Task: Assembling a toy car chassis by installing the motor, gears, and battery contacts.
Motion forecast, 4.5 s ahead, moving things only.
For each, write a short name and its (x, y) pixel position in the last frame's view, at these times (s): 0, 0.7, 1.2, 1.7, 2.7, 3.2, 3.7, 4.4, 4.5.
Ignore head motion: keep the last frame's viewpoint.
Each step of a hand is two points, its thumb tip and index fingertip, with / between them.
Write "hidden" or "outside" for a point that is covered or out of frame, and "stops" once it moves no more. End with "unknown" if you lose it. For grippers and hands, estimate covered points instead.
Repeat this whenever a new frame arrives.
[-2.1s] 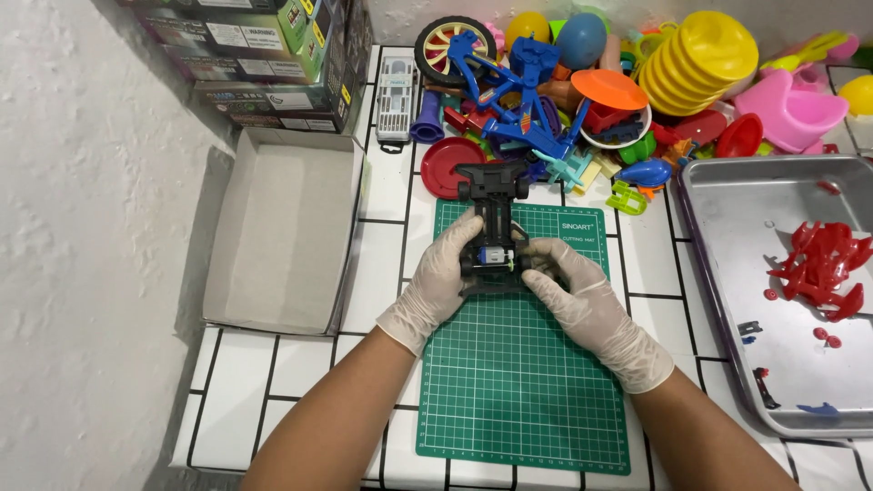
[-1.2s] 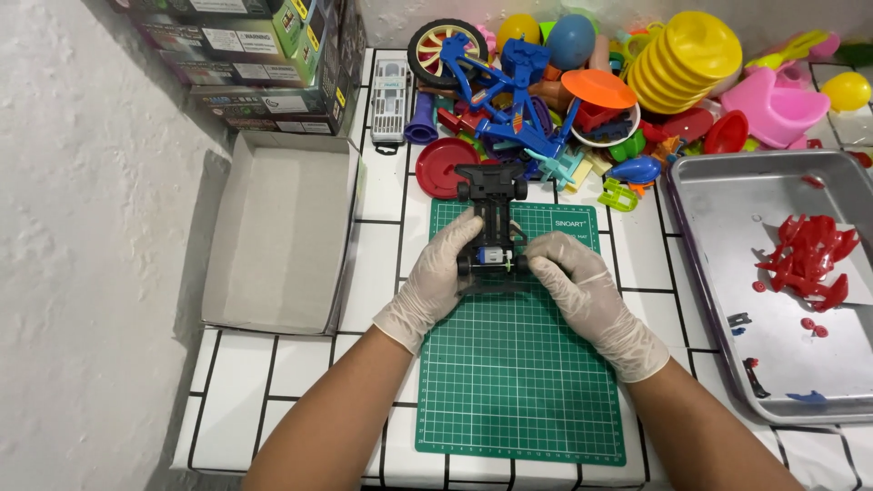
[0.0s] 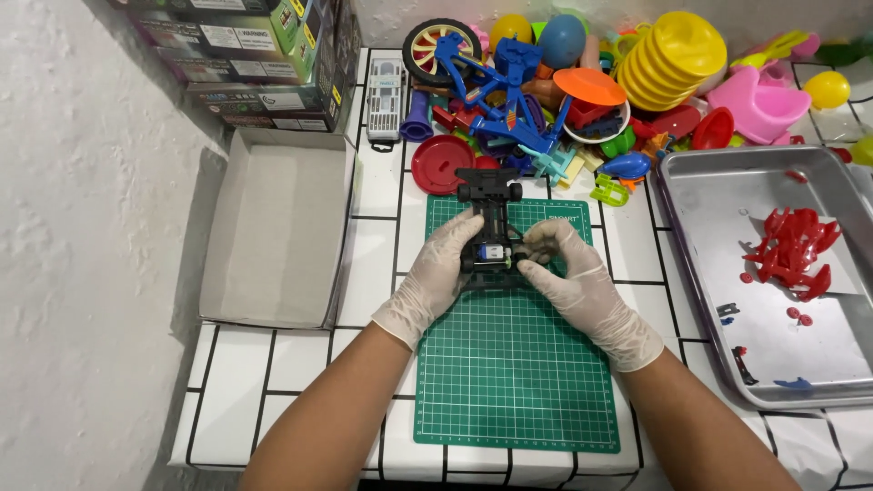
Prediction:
black toy car chassis: (491, 229) (489, 229) (489, 231) (484, 231) (490, 232) (490, 232) (500, 238) (511, 222) (514, 221)
left hand: (480, 219)/(491, 202) (474, 220)/(484, 205) (479, 220)/(488, 207) (489, 220)/(495, 205) (492, 224)/(503, 203) (493, 220)/(498, 202) (509, 231)/(510, 212) (503, 233)/(502, 203) (498, 229)/(500, 204)
right hand: (519, 262)/(527, 238) (513, 268)/(522, 230) (516, 265)/(520, 232) (514, 265)/(518, 235) (514, 265)/(518, 237) (517, 263)/(521, 229) (524, 245)/(520, 252) (535, 236)/(530, 243) (538, 236)/(532, 243)

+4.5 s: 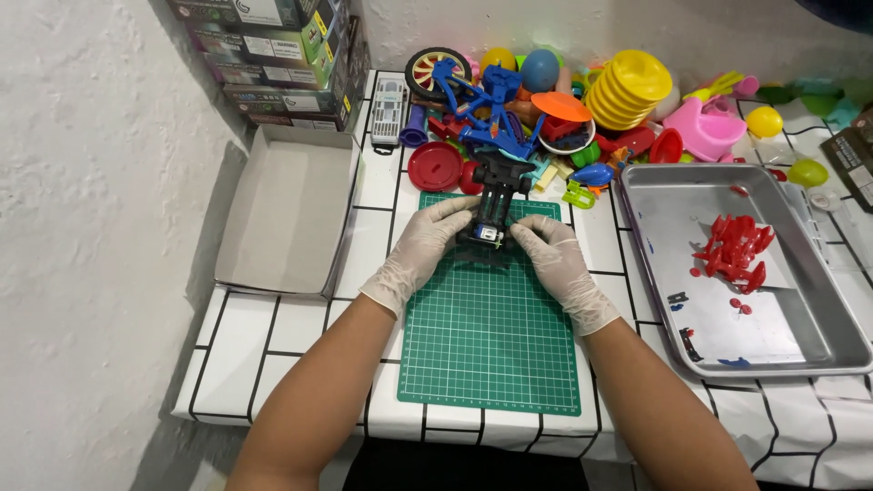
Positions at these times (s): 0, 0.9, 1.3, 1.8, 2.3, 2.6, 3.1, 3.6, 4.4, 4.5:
black toy car chassis: (492, 211) (503, 216) (501, 217) (501, 230) (494, 235) stops
left hand: (478, 214)/(481, 195) (481, 218)/(484, 212) (482, 217)/(482, 211) (487, 219)/(488, 215) (484, 221)/(481, 217) (484, 224)/(481, 222) (488, 227)/(484, 223) (488, 227)/(485, 219) (490, 223)/(483, 206) (488, 221)/(487, 208)

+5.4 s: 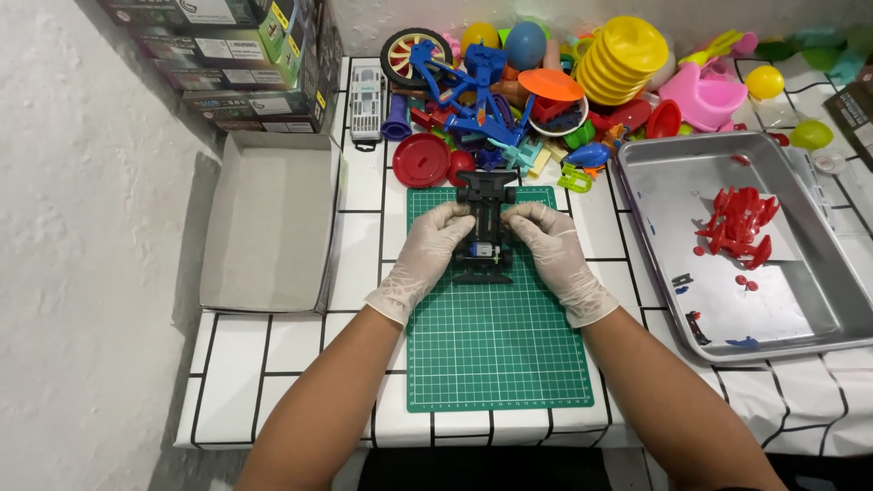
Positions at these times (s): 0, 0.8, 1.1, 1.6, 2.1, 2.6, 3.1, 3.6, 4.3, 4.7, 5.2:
black toy car chassis: (486, 226) (483, 223) (483, 225) (482, 225) (472, 215) (465, 214) (466, 216) (468, 215) stops
blue and white battery: hidden hidden hidden hidden hidden hidden (770, 300) (771, 293) (536, 224) (495, 207) (476, 218)
left hand: (483, 218)/(483, 205) (479, 215)/(481, 202) (476, 216)/(478, 203) (475, 216)/(478, 205) (465, 203)/(466, 191) (448, 201)/(456, 194) (449, 204)/(455, 197) (452, 206)/(464, 197) (461, 212)/(480, 197) (461, 210)/(470, 202) (464, 207)/(468, 198)
right hand: (509, 217)/(501, 215) (506, 228)/(512, 218) (561, 190)/(540, 204) (549, 198)/(551, 209) (584, 240)/(579, 228) (795, 312)/(807, 301) (762, 315)/(766, 304) (777, 307)/(764, 290) (533, 237)/(526, 215) (498, 207)/(500, 192) (473, 243)/(468, 211)

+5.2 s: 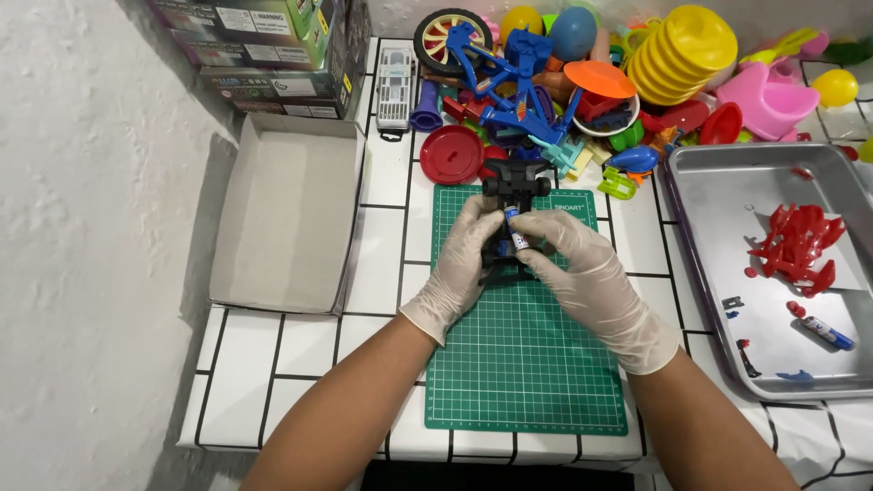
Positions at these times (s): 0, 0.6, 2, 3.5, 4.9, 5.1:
blue and white battery: (517, 228) (519, 223) (518, 213) (507, 211) (511, 212) (514, 215)
blue and white battery: (828, 331) (828, 331) (828, 331) (828, 331) (812, 318) (710, 247)
left hand: (500, 212)/(504, 203) (508, 216)/(510, 208) (517, 215)/(515, 209) (510, 214)/(515, 204) (518, 220)/(519, 206) (518, 221)/(522, 210)
right hand: (512, 254)/(509, 220) (514, 246)/(523, 220) (517, 233)/(522, 223) (647, 226)/(647, 206) (822, 309)/(815, 296) (728, 231)/(721, 216)

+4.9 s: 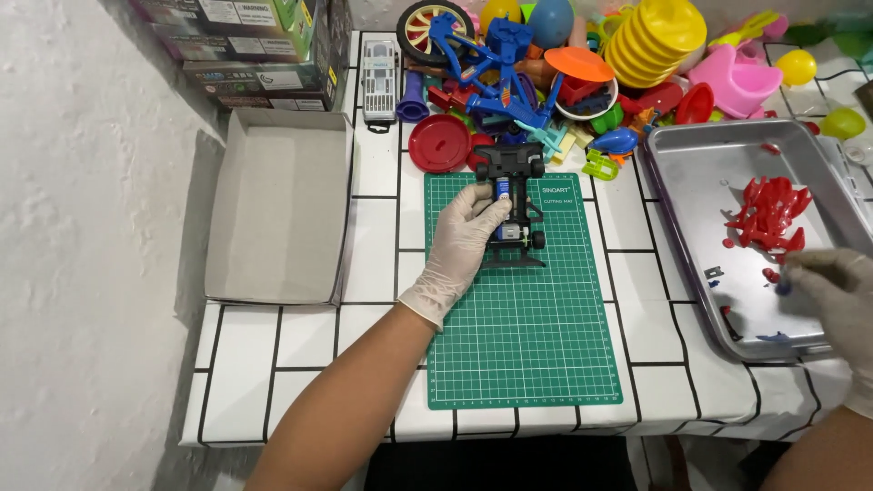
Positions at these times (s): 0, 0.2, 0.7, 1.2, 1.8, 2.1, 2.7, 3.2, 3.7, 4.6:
black toy car chassis: (511, 206) (513, 208) (512, 209) (513, 209) (516, 209) (518, 209) (523, 218) (532, 231) stops
blue and white battery: (502, 195) (505, 197) (506, 199) (507, 200) (509, 202) (510, 202) (515, 211) (524, 225) stops
blue and white battery: (787, 282) (693, 218) (530, 194) (523, 205) (523, 201) (526, 202) (531, 211) (542, 225) stops
left hand: (509, 202)/(509, 189) (509, 203)/(512, 192) (520, 205)/(513, 190) (521, 207)/(513, 192) (524, 209)/(515, 194) (529, 209)/(519, 194) (543, 222)/(528, 194) (550, 236)/(532, 202) (547, 239)/(527, 191) (552, 240)/(531, 192)
right hand: (795, 274)/(789, 262) (708, 201)/(700, 188) (525, 191)/(539, 169) (517, 195)/(528, 184) (522, 202)/(531, 188) (522, 201)/(543, 179) (522, 208)/(530, 181) (535, 203)/(540, 183) (534, 205)/(543, 192) (528, 207)/(542, 195)

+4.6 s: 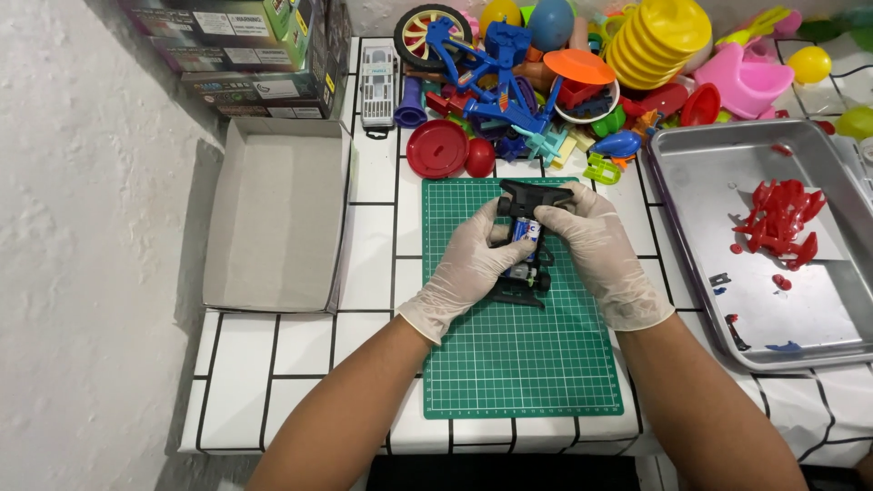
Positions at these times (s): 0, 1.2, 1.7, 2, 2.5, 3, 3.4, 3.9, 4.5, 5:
black toy car chassis: (527, 241) (504, 222) (510, 222) (512, 225) (512, 224) (512, 223) (512, 223) (512, 221) (513, 228) (512, 232)
blue and white battery: (520, 233) (497, 212) (504, 213) (506, 215) (506, 218) (506, 216) (510, 217) (570, 190) (822, 252) (822, 277)
blue and white battery: (532, 236) (509, 213) (515, 217) (518, 220) (541, 214) (559, 220) (574, 225) (595, 232) hidden hidden
left hand: (548, 246)/(528, 197) (519, 222)/(501, 188) (515, 218)/(512, 189) (519, 222)/(516, 196) (517, 219)/(511, 198) (501, 218)/(501, 197) (503, 219)/(506, 197) (509, 215)/(509, 196) (502, 219)/(496, 188) (497, 221)/(490, 183)
right hand: (523, 212)/(537, 200) (519, 219)/(516, 196) (514, 223)/(521, 195) (515, 223)/(521, 200) (539, 207)/(545, 190) (499, 235)/(517, 224) (507, 233)/(518, 230) (569, 196)/(572, 192) (808, 267)/(818, 240) (820, 291)/(819, 262)

